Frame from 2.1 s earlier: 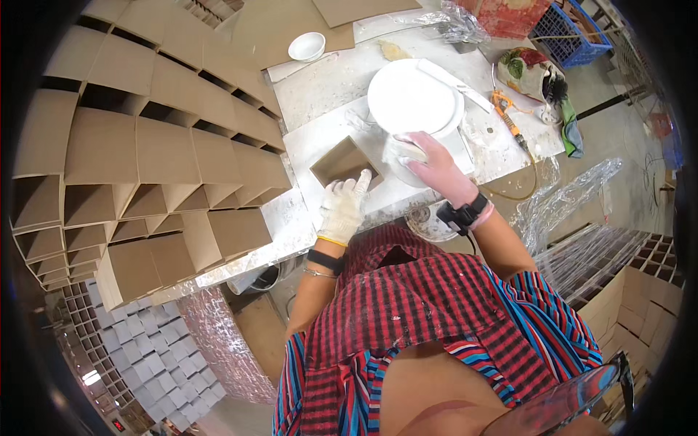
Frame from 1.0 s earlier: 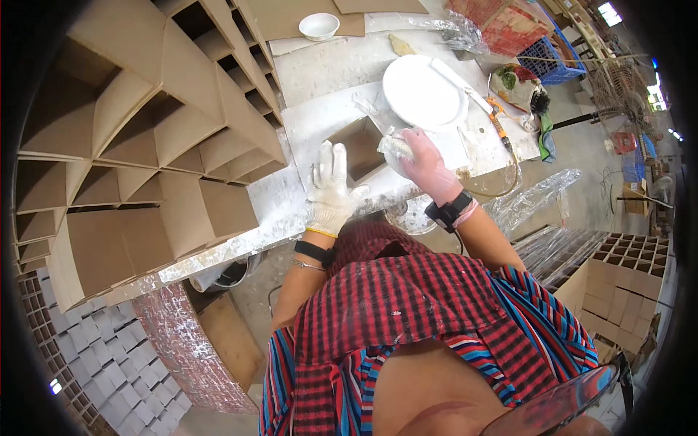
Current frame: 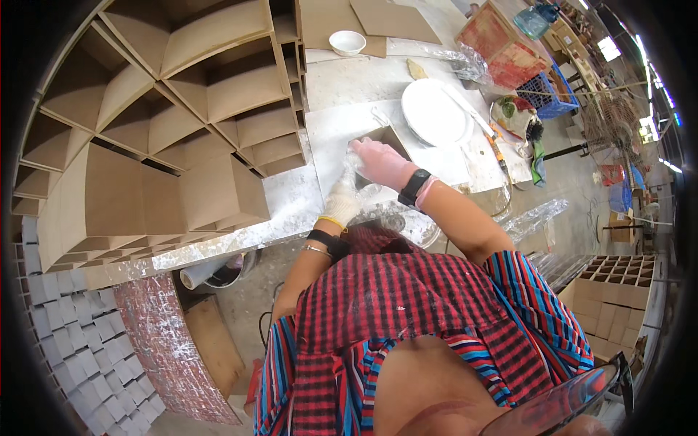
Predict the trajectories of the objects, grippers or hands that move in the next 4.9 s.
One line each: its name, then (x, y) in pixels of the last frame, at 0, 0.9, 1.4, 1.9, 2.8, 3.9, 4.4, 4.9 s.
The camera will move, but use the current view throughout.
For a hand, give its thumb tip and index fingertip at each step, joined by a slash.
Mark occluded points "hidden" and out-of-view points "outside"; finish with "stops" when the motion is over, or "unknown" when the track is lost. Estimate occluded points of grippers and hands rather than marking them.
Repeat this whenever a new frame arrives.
small open-top fiberboard box: (382, 148) (376, 159) (369, 164) (367, 157) (358, 161) (340, 173) (352, 154) (355, 152)
paint-soaked white sponge: (354, 156) (370, 122) (361, 130) (402, 161) (434, 129) (450, 139) (382, 164) (388, 141)
left hand: (375, 186)/(352, 162) (367, 170)/(343, 160) (363, 176)/(342, 158) (358, 173)/(336, 164) (370, 155)/(365, 150) (314, 155)/(330, 153) (360, 152)/(359, 138) (329, 139)/(354, 133)
right hand: (361, 167)/(353, 150) (372, 122)/(363, 112) (365, 134)/(355, 124) (405, 169)/(402, 152) (436, 132)/(430, 128) (456, 128)/(446, 121) (390, 177)/(383, 158) (389, 152)/(386, 133)

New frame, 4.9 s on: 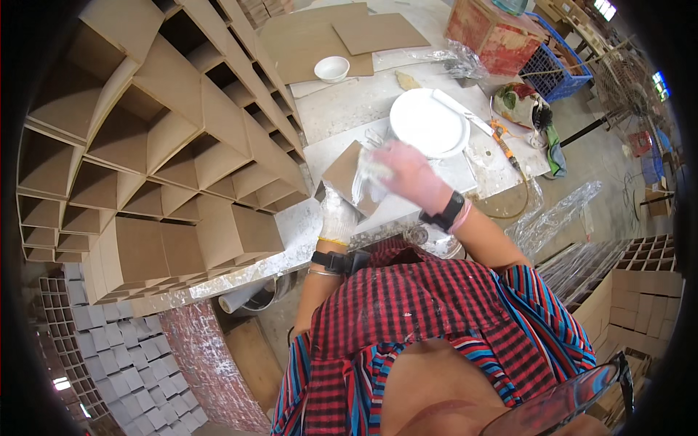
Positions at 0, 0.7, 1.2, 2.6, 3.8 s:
small open-top fiberboard box: (351, 180) (375, 184) (382, 196) (365, 177) (372, 181)
paint-soaked white sponge: (374, 167) (388, 160) (382, 190) (389, 196) (379, 216)
left hand: (324, 172)/(349, 161) (341, 165)/(366, 164) (359, 171)/(390, 170) (340, 158)/(359, 162) (346, 170)/(381, 175)
right hand: (378, 177)/(370, 160) (394, 167)/(381, 148) (392, 194)/(375, 182) (395, 206)/(378, 186) (399, 224)/(370, 215)

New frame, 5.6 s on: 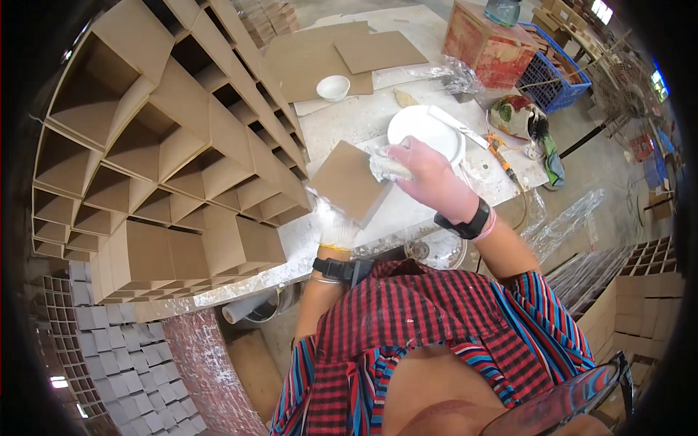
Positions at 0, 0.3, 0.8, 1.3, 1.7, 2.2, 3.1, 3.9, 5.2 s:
small open-top fiberboard box: (349, 183) (348, 179) (353, 180) (376, 194) (379, 202) (390, 207) (380, 208) (377, 208) (356, 172)
paint-soaked white sponge: (387, 166) (368, 206) (387, 182) (390, 140) (384, 151) (378, 159) (391, 172) (388, 183) (378, 189)
left hand: (319, 185)/(341, 168) (337, 181)/(355, 168) (328, 177)/(351, 166) (339, 179)/(367, 178) (345, 177)/(372, 176) (369, 182)/(383, 182) (350, 183)/(377, 184) (348, 186)/(374, 186) (323, 175)/(348, 161)
right hand: (401, 179)/(391, 153) (379, 207)/(370, 188) (397, 192)/(385, 173) (397, 157)/(383, 135) (396, 170)/(377, 150) (390, 176)/(370, 155) (402, 182)/(384, 164) (398, 193)/(381, 170) (387, 198)/(374, 175)

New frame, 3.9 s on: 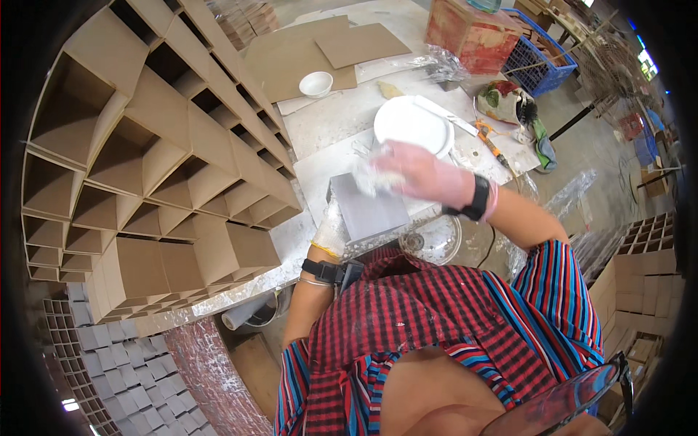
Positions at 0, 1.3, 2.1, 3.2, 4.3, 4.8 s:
small open-top fiberboard box: (368, 204) (343, 168) (338, 167) (364, 192) (384, 205) (376, 201)
paint-soaked white sponge: (376, 178) (367, 184) (384, 165) (374, 202) (364, 149) (378, 161)
left hand: (337, 183)/(363, 181) (310, 174)/(335, 157) (302, 166)/(335, 148) (339, 173)/(369, 165) (349, 181)/(371, 180) (340, 179)/(364, 176)
right hand: (388, 188)/(368, 165) (377, 193)/(362, 171) (394, 177)/(380, 153) (388, 197)/(366, 190) (373, 160)/(353, 142) (387, 168)/(370, 149)

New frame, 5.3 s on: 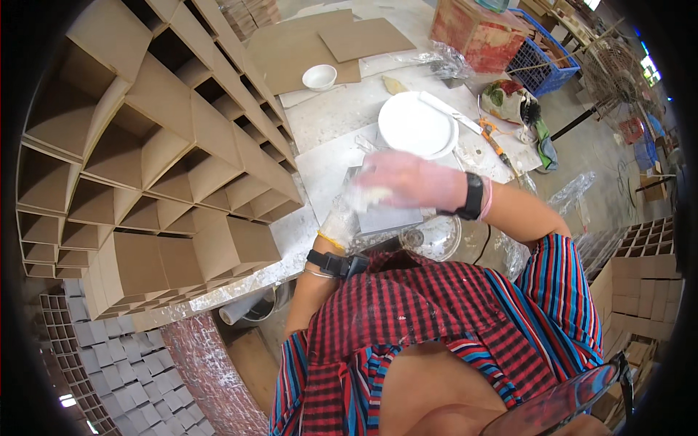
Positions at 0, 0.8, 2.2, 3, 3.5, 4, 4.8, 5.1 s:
small open-top fiberboard box: (384, 205) (373, 204) (342, 169) (356, 190) (358, 195) (369, 201) (381, 201) (369, 200)
paint-soaked white sponge: (368, 194) (389, 132) (367, 203) (378, 169) (381, 163) (371, 181) (362, 153) (367, 187)
left hand: (350, 174)/(375, 173) (340, 181)/(364, 179) (370, 181)/(364, 160) (324, 175)/(349, 166) (340, 184)/(358, 171) (350, 179)/(373, 170) (351, 173)/(373, 168) (346, 170)/(371, 164)
right hand: (380, 197)/(357, 184) (398, 141)/(386, 119) (378, 207)/(366, 189) (386, 174)/(370, 154) (390, 162)/(374, 144) (381, 186)/(362, 174) (371, 170)/(350, 149) (388, 202)/(365, 179)

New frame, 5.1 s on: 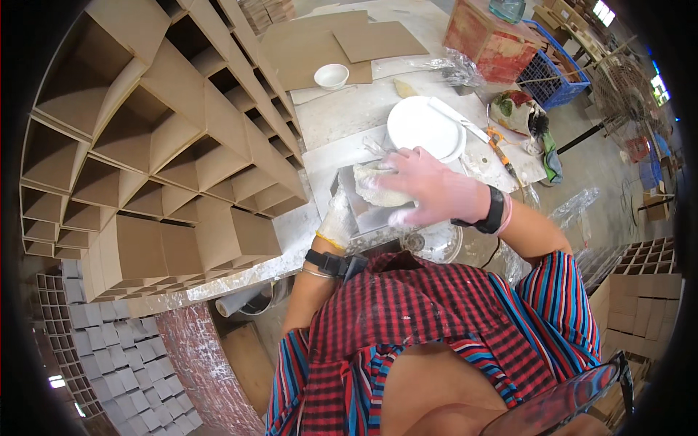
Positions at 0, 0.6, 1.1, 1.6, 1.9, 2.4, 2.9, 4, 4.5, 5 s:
small open-top fiberboard box: (377, 199) (376, 197) (383, 202) (370, 194) (378, 199) (374, 194) (372, 195) (346, 225) (300, 263) (285, 283)
paint-soaked white sponge: (377, 186) (381, 190) (374, 196) (387, 211) (396, 129) (366, 218) (374, 220) (377, 149) (324, 218) (267, 310)
left hand: (357, 167)/(383, 164) (355, 168)/(374, 163) (361, 172)/(382, 173) (343, 172)/(376, 172) (343, 176)/(372, 174) (344, 182)/(370, 182) (367, 199)/(373, 193) (341, 238)/(332, 220) (307, 278)/(295, 261) (283, 286)/(274, 266)
right hand: (397, 203)/(376, 177) (395, 196)/(374, 177) (384, 192)/(358, 187) (401, 215)/(383, 207) (403, 145)/(391, 128) (391, 225)/(364, 223) (385, 219)/(364, 215) (385, 154)/(367, 132) (332, 225)/(310, 204) (288, 306)/(252, 307)

